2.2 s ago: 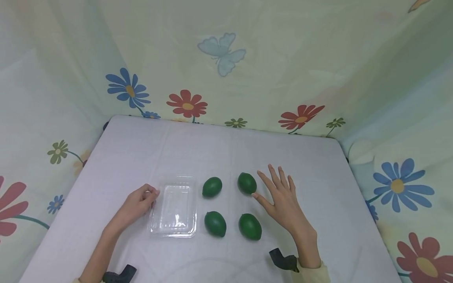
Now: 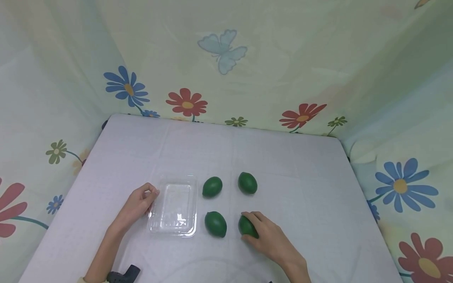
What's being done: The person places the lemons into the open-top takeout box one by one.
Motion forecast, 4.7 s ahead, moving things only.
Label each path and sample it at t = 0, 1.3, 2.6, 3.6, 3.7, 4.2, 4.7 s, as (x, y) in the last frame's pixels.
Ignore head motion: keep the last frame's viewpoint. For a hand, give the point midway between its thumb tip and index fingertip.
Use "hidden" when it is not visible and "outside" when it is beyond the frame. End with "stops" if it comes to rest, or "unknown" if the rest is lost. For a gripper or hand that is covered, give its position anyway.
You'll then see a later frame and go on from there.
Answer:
green lemon: (248, 226) (245, 220) (177, 215) (167, 217) stops
right hand: (252, 226) (250, 220) (181, 217) (170, 217) (170, 217) (170, 217) (176, 219)

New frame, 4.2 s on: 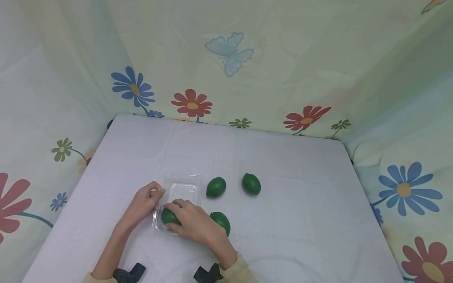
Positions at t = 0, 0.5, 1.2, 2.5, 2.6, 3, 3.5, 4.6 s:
green lemon: (220, 224) (220, 224) (220, 224) (218, 224) (218, 224) (218, 224) (219, 224) (192, 204)
right hand: (175, 216) (181, 218) (223, 220) (221, 223) (221, 223) (221, 224) (223, 224) (195, 203)

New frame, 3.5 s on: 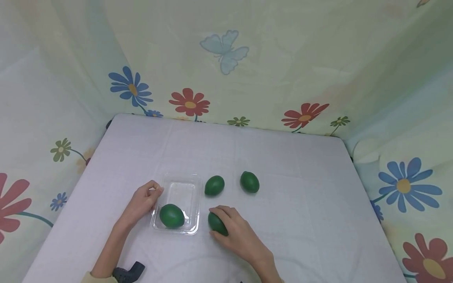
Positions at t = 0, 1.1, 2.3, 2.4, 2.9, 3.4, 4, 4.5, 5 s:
green lemon: (217, 222) (189, 202) (173, 196) (173, 196) (175, 196) stops
right hand: (221, 222) (192, 202) (177, 193) (176, 194) (178, 195) (183, 199) (206, 205) (237, 190) (250, 183)

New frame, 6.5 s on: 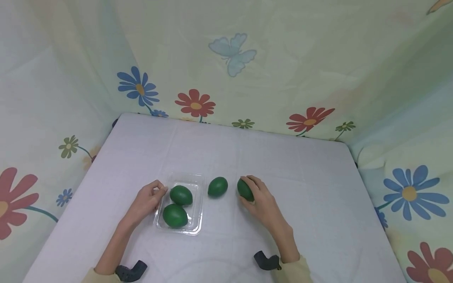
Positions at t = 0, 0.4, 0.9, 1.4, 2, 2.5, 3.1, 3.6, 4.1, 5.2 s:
green lemon: (246, 189) (229, 191) (197, 183) stops
green lemon: (218, 187) (218, 187) (218, 187) (218, 187) (218, 187) (218, 187) (218, 187) (218, 187) (218, 190) (197, 203)
right hand: (251, 189) (232, 192) (203, 185) (198, 186) (197, 186) (200, 187) (215, 189) (235, 193) (224, 189) (203, 203)

